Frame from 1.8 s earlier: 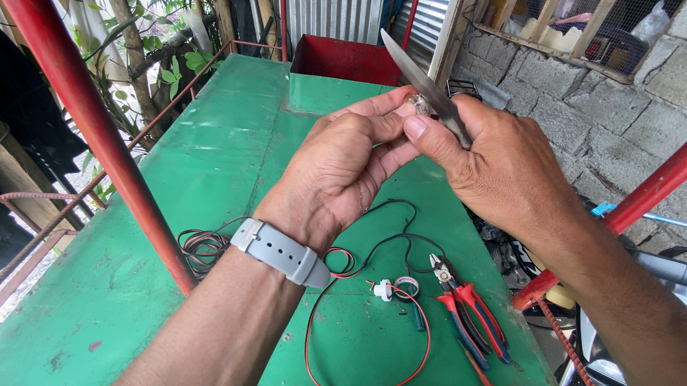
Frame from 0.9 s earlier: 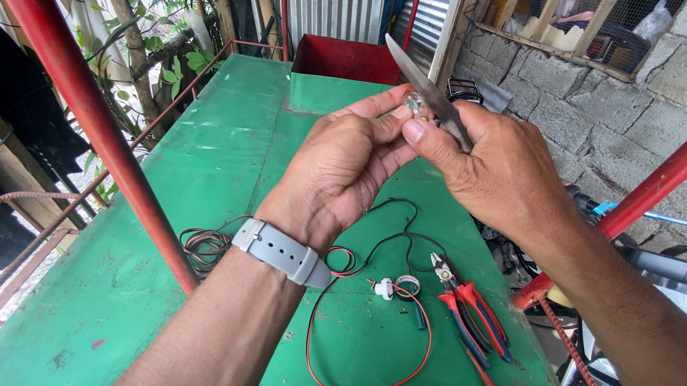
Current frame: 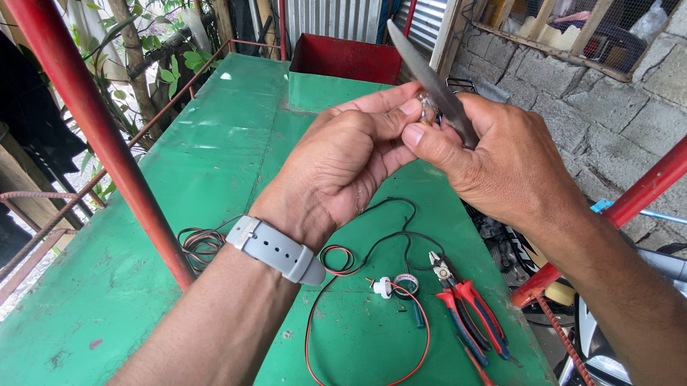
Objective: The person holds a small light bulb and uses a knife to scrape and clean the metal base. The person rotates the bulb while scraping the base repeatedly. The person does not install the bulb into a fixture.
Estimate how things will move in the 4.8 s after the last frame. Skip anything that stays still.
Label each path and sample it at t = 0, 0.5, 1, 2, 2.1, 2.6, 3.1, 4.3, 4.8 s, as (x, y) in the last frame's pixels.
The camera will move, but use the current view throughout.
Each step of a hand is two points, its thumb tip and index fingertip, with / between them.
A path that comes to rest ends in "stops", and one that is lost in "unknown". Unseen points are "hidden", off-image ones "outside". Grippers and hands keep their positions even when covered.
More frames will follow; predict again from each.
left hand: (407, 103)/(426, 90) (409, 106)/(425, 93) (406, 107)/(423, 95) (408, 113)/(425, 97) (408, 113)/(426, 99) (404, 111)/(421, 96) (402, 107)/(415, 101) (401, 109)/(424, 101) (413, 105)/(435, 96)
right hand: (409, 139)/(444, 145) (408, 144)/(448, 153) (405, 149)/(447, 152) (408, 156)/(441, 148) (407, 157)/(444, 151) (405, 150)/(449, 158) (410, 142)/(438, 150) (409, 139)/(442, 150) (407, 150)/(448, 151)

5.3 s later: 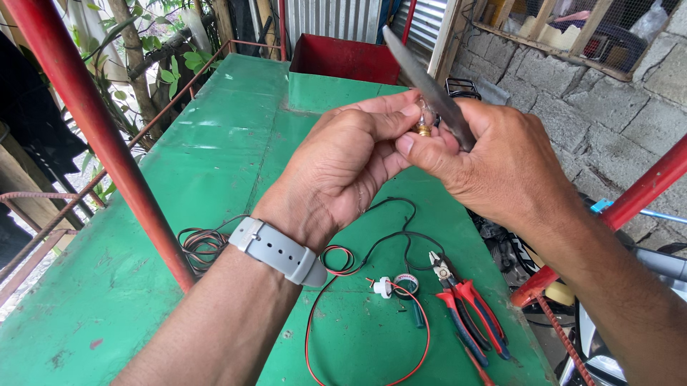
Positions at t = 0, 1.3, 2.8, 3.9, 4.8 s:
left hand: (408, 107)/(429, 98) (407, 116)/(432, 100) (412, 119)/(437, 111) (408, 113)/(431, 99) (408, 113)/(432, 106)
right hand: (406, 150)/(439, 147) (408, 160)/(438, 148) (411, 161)/(455, 159) (415, 152)/(449, 160) (415, 151)/(447, 160)

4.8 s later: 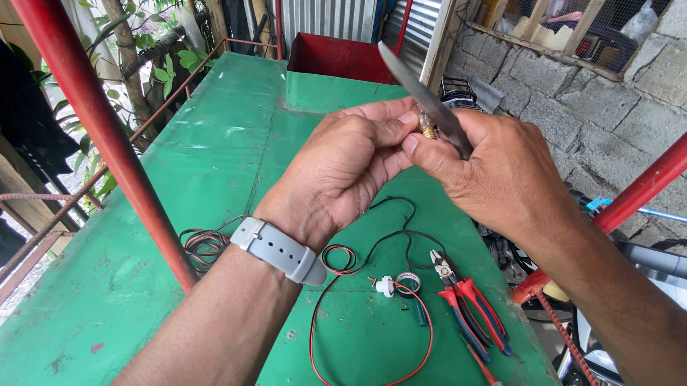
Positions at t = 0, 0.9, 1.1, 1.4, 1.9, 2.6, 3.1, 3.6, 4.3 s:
small glass light bulb with brass base: (426, 124) (422, 130) (422, 133) (411, 136) hidden hidden hidden hidden hidden
stainless steel knife: (454, 132) (450, 137) (450, 141) (456, 147) (447, 174) (449, 201) (465, 194) (459, 202) (458, 203)
left hand: (407, 111)/(430, 104) (402, 123)/(414, 103) (411, 122)/(429, 106) (398, 134)/(419, 109) (436, 152)/(422, 157) (406, 137)/(399, 163) (386, 133)/(394, 142) (402, 113)/(399, 135) (407, 113)/(402, 135)
right hand: (414, 149)/(444, 158) (411, 152)/(439, 158) (407, 161)/(439, 166) (403, 166)/(435, 173) (408, 194)/(409, 187) (416, 171)/(415, 183) (438, 169)/(423, 168) (446, 157)/(402, 177) (450, 148)/(407, 183)

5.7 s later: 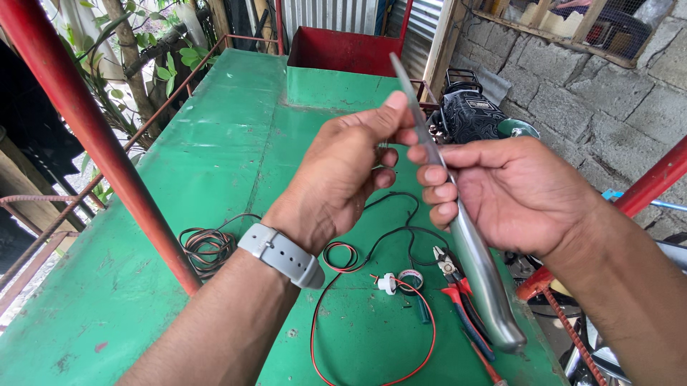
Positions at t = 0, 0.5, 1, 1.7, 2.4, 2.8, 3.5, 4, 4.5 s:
small glass light bulb with brass base: hidden hidden hidden (384, 162) (423, 141) (417, 128) (409, 123) (417, 114) (421, 119)
stainless steel knife: (449, 191) (454, 192) (449, 191) (465, 167) (474, 170) (478, 160) (457, 146) (456, 130) (457, 132)
left hand: (401, 101)/(416, 123) (393, 95)/(405, 120) (405, 111)/(410, 132) (390, 124)/(409, 109) (408, 115)/(420, 105) (399, 103)/(408, 101) (395, 114)/(412, 96) (402, 117)/(425, 102) (404, 119)/(424, 109)
right hand: (449, 150)/(421, 160) (444, 157)/(423, 160) (437, 157)/(419, 167) (449, 130)/(436, 156) (434, 136)/(420, 158) (484, 114)/(456, 140) (448, 119)/(436, 145) (425, 133)/(434, 162) (425, 142)/(440, 163)

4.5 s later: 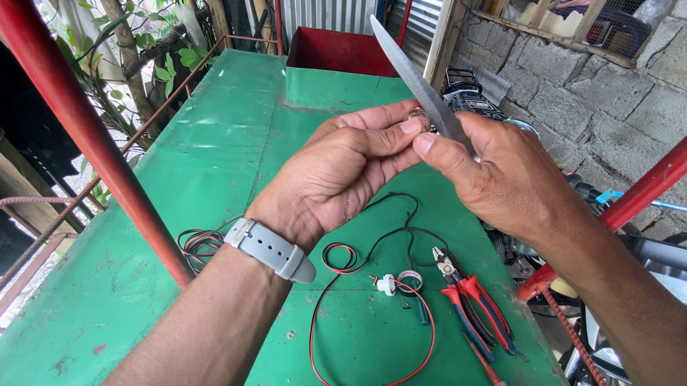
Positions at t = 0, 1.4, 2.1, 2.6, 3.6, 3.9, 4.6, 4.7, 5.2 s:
left hand: (404, 120)/(424, 110) (405, 123)/(429, 111) (410, 124)/(430, 107) (416, 123)/(436, 104) (417, 117)/(437, 101) (409, 117)/(429, 95) (410, 119)/(430, 101) stops

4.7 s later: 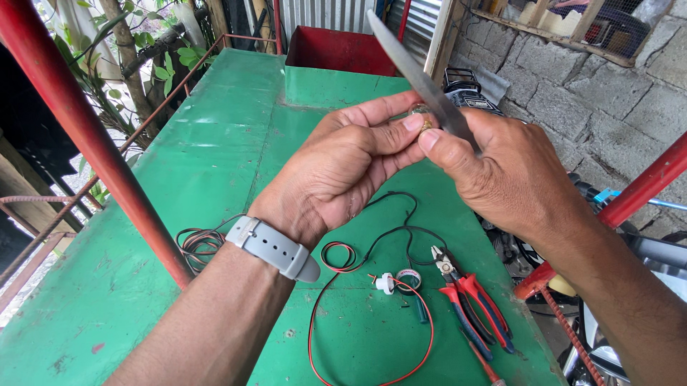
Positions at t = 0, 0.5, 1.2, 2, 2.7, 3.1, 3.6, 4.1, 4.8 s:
stainless steel knife: (458, 128) (452, 131) (463, 127) (455, 126) (455, 127) (458, 124) (459, 125) (455, 130) (472, 128)
left hand: (409, 117)/(427, 99) (411, 117)/(430, 100) (408, 113)/(426, 87) (408, 110)/(427, 94) (409, 108)/(428, 94) (407, 107)/(427, 92) (408, 108)/(430, 96) (408, 111)/(425, 90) (417, 111)/(431, 85)
right hand: (426, 142)/(450, 158) (424, 144)/(449, 164) (421, 144)/(445, 145) (422, 137)/(443, 148) (422, 137)/(445, 153) (423, 135)/(451, 159) (424, 134)/(451, 162) (419, 140)/(450, 166) (434, 135)/(435, 148)

